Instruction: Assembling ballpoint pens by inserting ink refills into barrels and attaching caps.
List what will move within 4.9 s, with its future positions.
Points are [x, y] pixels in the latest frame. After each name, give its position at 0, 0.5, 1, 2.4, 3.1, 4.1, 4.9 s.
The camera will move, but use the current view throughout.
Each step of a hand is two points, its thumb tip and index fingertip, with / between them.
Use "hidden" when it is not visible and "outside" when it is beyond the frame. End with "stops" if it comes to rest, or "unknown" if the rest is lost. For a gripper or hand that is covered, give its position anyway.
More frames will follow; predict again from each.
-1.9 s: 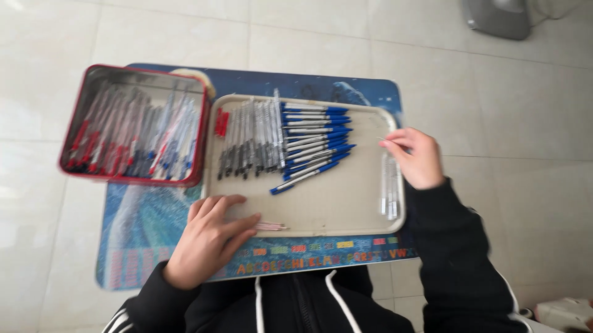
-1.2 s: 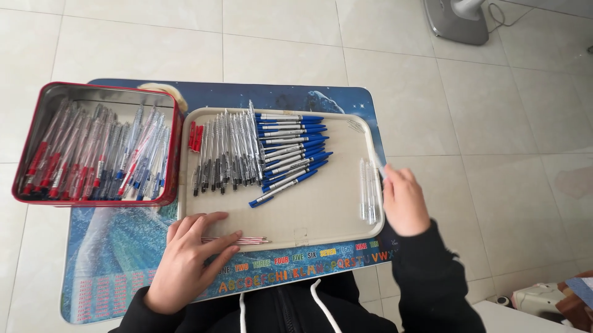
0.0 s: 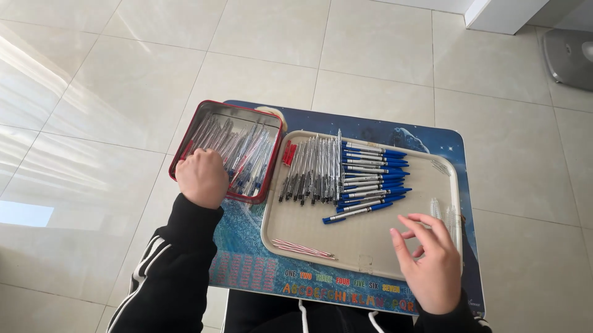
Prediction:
clear pen barrel: hidden hidden [385, 253] [411, 250] [418, 244] [426, 247] [468, 204]
red pen cap: hidden hidden [335, 252] [328, 240] [297, 162] stops
red striped ink refill: hidden hidden hidden hidden hidden [320, 229] [314, 247]
left hand: [210, 169]/[211, 169] [214, 162]/[210, 163] [365, 262]/[361, 251] [315, 234]/[311, 244] [338, 207]/[348, 210] [311, 233]/[315, 233] [305, 244]/[309, 242]
right hand: [394, 233]/[398, 219] [394, 235]/[395, 224] [386, 253]/[370, 246] [428, 251]/[416, 243] [418, 241]/[408, 239] [395, 238]/[390, 234] [473, 213]/[469, 193]

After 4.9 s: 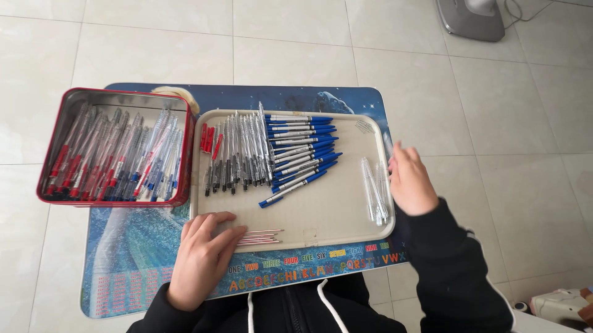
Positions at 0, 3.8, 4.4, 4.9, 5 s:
left hand: [239, 235]/[244, 232] outside/[271, 324] [186, 299]/[192, 274] [161, 250]/[150, 241] [141, 192]/[125, 199]
right hand: [395, 163]/[390, 145] [317, 302]/[325, 287] [347, 265]/[344, 255] [341, 261]/[345, 257] [332, 263]/[326, 255]

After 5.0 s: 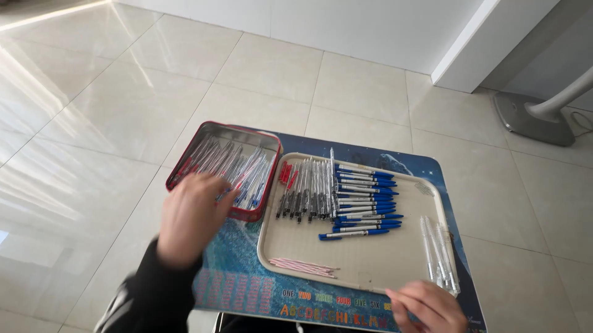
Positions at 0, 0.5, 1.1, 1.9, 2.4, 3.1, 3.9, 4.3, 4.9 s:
clear pen barrel: hidden hidden [393, 260] [397, 269] [398, 264] [406, 257] [411, 268] [383, 264] [450, 248]
red pen cap: hidden hidden [357, 261] [359, 264] [354, 263] [329, 228] [296, 175] stops
red striped ink refill: hidden hidden hidden hidden hidden hidden [344, 265] [330, 255] [313, 259]
left hand: [238, 196]/[225, 199] [223, 186]/[218, 193] [357, 269]/[344, 266] [348, 258]/[344, 259] [348, 259]/[346, 255] [316, 231]/[305, 250] [344, 266]/[352, 266] [333, 256]/[337, 252] [307, 256]/[308, 255]
right hand: [391, 302]/[385, 293] [364, 267]/[360, 274] [372, 269]/[366, 257] [374, 270]/[371, 262] [383, 267]/[372, 258] [402, 259]/[389, 257] [395, 267]/[386, 263] [357, 260]/[353, 257] [432, 248]/[434, 248]

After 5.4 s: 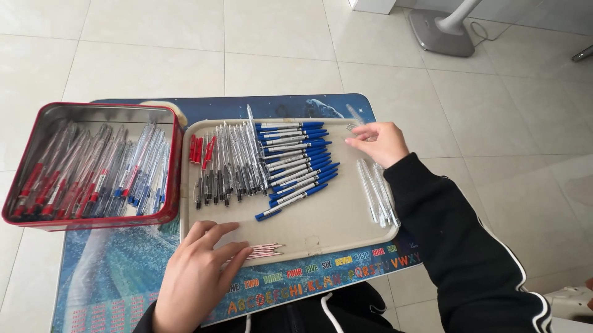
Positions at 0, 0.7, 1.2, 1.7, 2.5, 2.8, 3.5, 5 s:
clear pen barrel: [361, 123] [382, 189] hidden hidden hidden hidden hidden hidden
clear pen barrel: hidden hidden hidden hidden [320, 246] [325, 229] [331, 229] [331, 224]
red pen cap: hidden hidden hidden hidden [275, 252] [285, 239] [287, 239] [277, 240]
left hand: [249, 250]/[244, 247] [246, 248]/[241, 245] [120, 188]/[123, 190] [111, 190]/[112, 185] [276, 253]/[272, 251] [278, 253]/[276, 242] [280, 249]/[276, 242] [268, 242]/[264, 254]
right hand: [348, 138]/[354, 132] [369, 203]/[385, 210] [310, 225]/[310, 204] [298, 217]/[296, 216] [304, 252]/[292, 231] [315, 236]/[306, 228] [313, 237]/[305, 234] [323, 226]/[315, 224]

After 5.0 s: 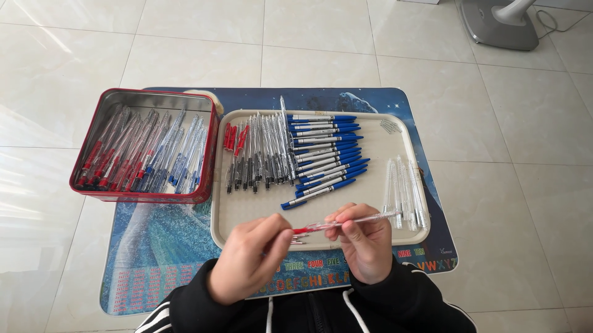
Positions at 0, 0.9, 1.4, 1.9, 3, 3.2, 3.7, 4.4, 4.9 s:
clear pen barrel: [354, 221] [372, 223] [399, 195] [325, 225] [407, 202] [413, 148] [388, 126] [405, 193] hidden
red pen cap: [298, 231] [241, 138] [241, 138] [241, 138] [241, 138] [241, 138] [241, 138] hidden hidden
red striped ink refill: hidden [313, 229] [288, 240] [288, 237] [267, 223] [268, 231] [271, 236] [271, 236] hidden
left hand: [289, 232]/[285, 243] [310, 239]/[320, 231] [276, 233]/[285, 231] [292, 255]/[282, 243] [251, 224]/[255, 225] [257, 229]/[257, 234] [262, 236]/[258, 235] [264, 239]/[258, 236] [130, 175]/[131, 164]
right hand: [345, 223]/[338, 220] [348, 224]/[341, 221] [387, 197]/[372, 202] [311, 234]/[303, 220] [384, 195]/[383, 191] [400, 159]/[428, 173] [375, 127]/[385, 131] [403, 201]/[410, 201] [348, 219]/[347, 202]

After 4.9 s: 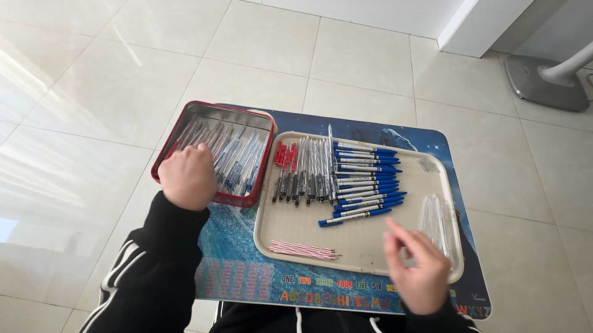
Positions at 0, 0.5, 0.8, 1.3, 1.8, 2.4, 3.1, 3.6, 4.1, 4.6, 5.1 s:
clear pen barrel: hidden hidden hidden [383, 243] [382, 246] [384, 241] [402, 241] [412, 241] [419, 249] [437, 235] [399, 239]
red pen cap: hidden hidden hidden [351, 240] [351, 244] [343, 234] [294, 152] [290, 156] stops
red striped ink refill: hidden hidden hidden hidden hidden hidden [356, 237] [352, 235] [348, 239] [335, 235] [307, 224]
left hand: [200, 171]/[201, 162] [202, 172]/[200, 171] [217, 166]/[213, 174] [335, 246]/[335, 240] [337, 254]/[331, 247] [326, 226]/[313, 246] [308, 175]/[293, 174] [337, 236]/[341, 240] [339, 243]/[343, 246] [334, 238]/[338, 240] [308, 227]/[308, 230]
right hand: [388, 240]/[388, 225] [365, 240]/[361, 230] [363, 245]/[354, 239] [366, 248]/[359, 236] [366, 249]/[357, 240] [373, 245]/[367, 238] [383, 239]/[373, 235] [394, 237]/[382, 235] [400, 247]/[385, 239] [428, 233]/[411, 231] [371, 235]/[365, 223]

